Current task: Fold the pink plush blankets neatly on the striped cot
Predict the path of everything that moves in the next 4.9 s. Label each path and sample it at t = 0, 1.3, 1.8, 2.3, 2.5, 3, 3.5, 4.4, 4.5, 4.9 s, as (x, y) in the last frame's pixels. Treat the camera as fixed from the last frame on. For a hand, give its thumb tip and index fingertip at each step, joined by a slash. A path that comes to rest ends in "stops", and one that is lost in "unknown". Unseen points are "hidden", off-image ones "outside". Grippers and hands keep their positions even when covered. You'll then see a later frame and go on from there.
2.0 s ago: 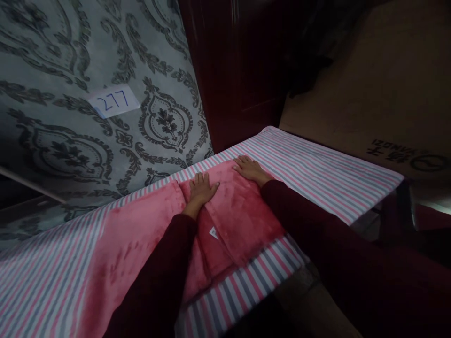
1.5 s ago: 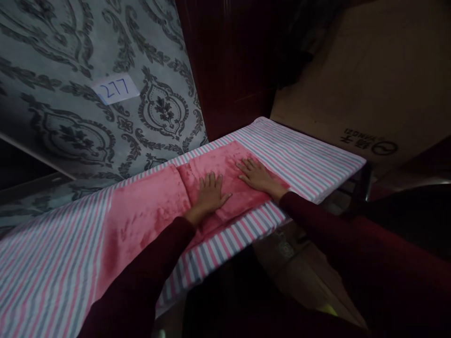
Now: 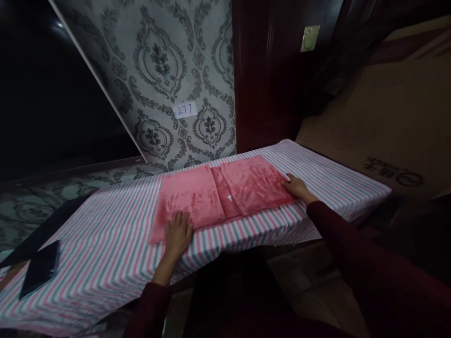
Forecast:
pink plush blanket: (222, 193) (187, 196) (179, 198) (187, 201) (189, 201) (187, 202) (205, 210) (210, 201) (207, 201) (209, 208)
right hand: (282, 182)/(285, 174) (169, 211)/(163, 208) (214, 184)/(212, 182) (228, 201)/(227, 198) (226, 203)/(228, 196) (219, 207)/(222, 192) (262, 197)/(264, 186) (236, 230)/(218, 214) (242, 222)/(225, 205) (257, 163)/(241, 145)

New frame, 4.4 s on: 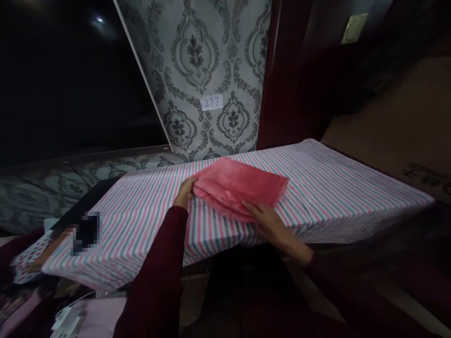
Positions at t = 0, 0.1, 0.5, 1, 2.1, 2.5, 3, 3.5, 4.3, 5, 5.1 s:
pink plush blanket: (240, 188) (240, 187) (248, 190) (223, 185) (227, 195) stops
left hand: (202, 178)/(200, 175) (199, 177)/(198, 175) (182, 157)/(182, 154) (186, 200)/(178, 193) (192, 213)/(187, 219) (192, 216)/(187, 224) (190, 205)/(185, 210) (185, 218)/(183, 220) (180, 217)/(178, 217) (208, 178)/(203, 173) (208, 179)/(203, 174)
right hand: (259, 220)/(242, 203) (267, 212)/(251, 194) (294, 153)/(278, 135) (272, 198)/(257, 190) (267, 198)/(269, 191) (270, 202)/(269, 195) (271, 192)/(267, 190) (272, 204)/(273, 207) (279, 201)/(275, 199) (230, 175)/(230, 170) (231, 176)/(230, 171)

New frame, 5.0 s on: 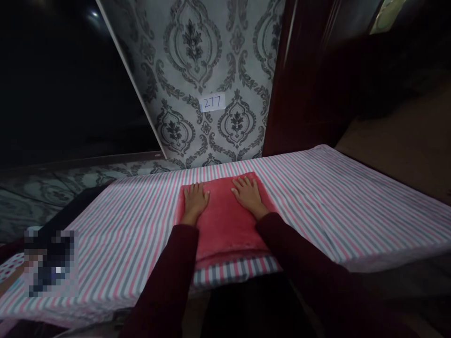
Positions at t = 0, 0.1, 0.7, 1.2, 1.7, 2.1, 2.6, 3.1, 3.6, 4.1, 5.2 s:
left hand: (206, 190)/(201, 182) (206, 191)/(201, 183) (203, 188)/(194, 183) (192, 198)/(180, 190) (230, 228)/(223, 210) (230, 227)/(224, 210) (228, 234)/(222, 215) (207, 266)/(207, 244) (219, 185)/(226, 180) unknown
right hand: (233, 187)/(232, 180) (233, 188)/(233, 180) (232, 186)/(233, 178) (242, 192)/(243, 183) (240, 218)/(235, 204) (241, 218)/(236, 204) (243, 220)/(237, 206) (250, 229)/(243, 218) (215, 216)/(207, 202) (217, 230)/(207, 216) (195, 254)/(183, 235)

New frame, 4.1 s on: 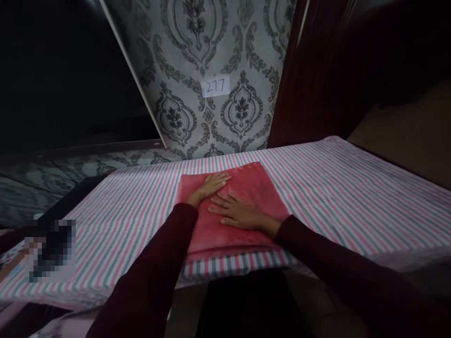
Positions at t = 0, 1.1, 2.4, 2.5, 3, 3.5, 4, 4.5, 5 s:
right hand: (218, 223)/(208, 208) (195, 247)/(182, 227) (250, 219)/(238, 200) (252, 224)/(239, 205) (268, 258)/(251, 231) (219, 231)/(206, 214) (229, 266)/(211, 240) (209, 252)/(193, 229) (194, 258)/(180, 237)

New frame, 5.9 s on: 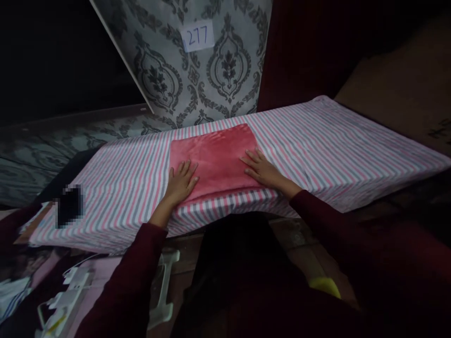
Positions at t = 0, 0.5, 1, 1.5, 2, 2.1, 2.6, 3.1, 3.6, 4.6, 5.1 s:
left hand: (197, 175)/(197, 163) (187, 194)/(184, 178) (171, 196)/(180, 182) (178, 148)/(175, 137) (197, 145)/(191, 140) (196, 144)/(190, 140) (186, 143)/(181, 142) (210, 156)/(206, 145) (199, 148)/(200, 140) (183, 147)/(177, 144) (200, 151)/(197, 142)
right hand: (242, 169)/(239, 157) (256, 185)/(252, 164) (268, 177)/(252, 164) (237, 133)/(238, 122) (227, 134)/(228, 135) (227, 133)/(228, 134) (227, 134)/(228, 134) (227, 134)/(228, 134) (210, 137)/(207, 132) (231, 133)/(233, 132) (219, 150)/(217, 141)

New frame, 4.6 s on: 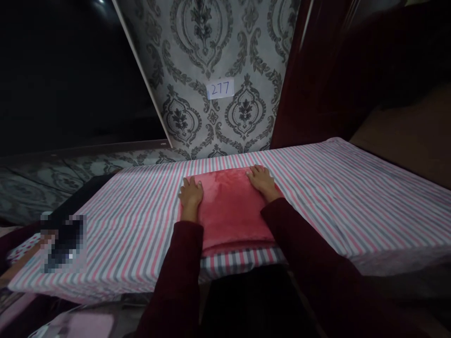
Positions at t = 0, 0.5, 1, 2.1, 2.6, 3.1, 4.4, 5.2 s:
left hand: (198, 182)/(192, 178) (216, 190)/(213, 179) (226, 203)/(220, 190) (238, 226)/(235, 209) (220, 237)/(212, 217) (189, 247)/(198, 225) (183, 173)/(183, 165) (230, 183)/(224, 174)
right hand: (248, 172)/(249, 169) (237, 189)/(233, 179) (239, 201)/(237, 187) (240, 225)/(233, 211) (255, 229)/(254, 210) (288, 235)/(272, 212) (278, 156)/(275, 151) (241, 180)/(239, 173)

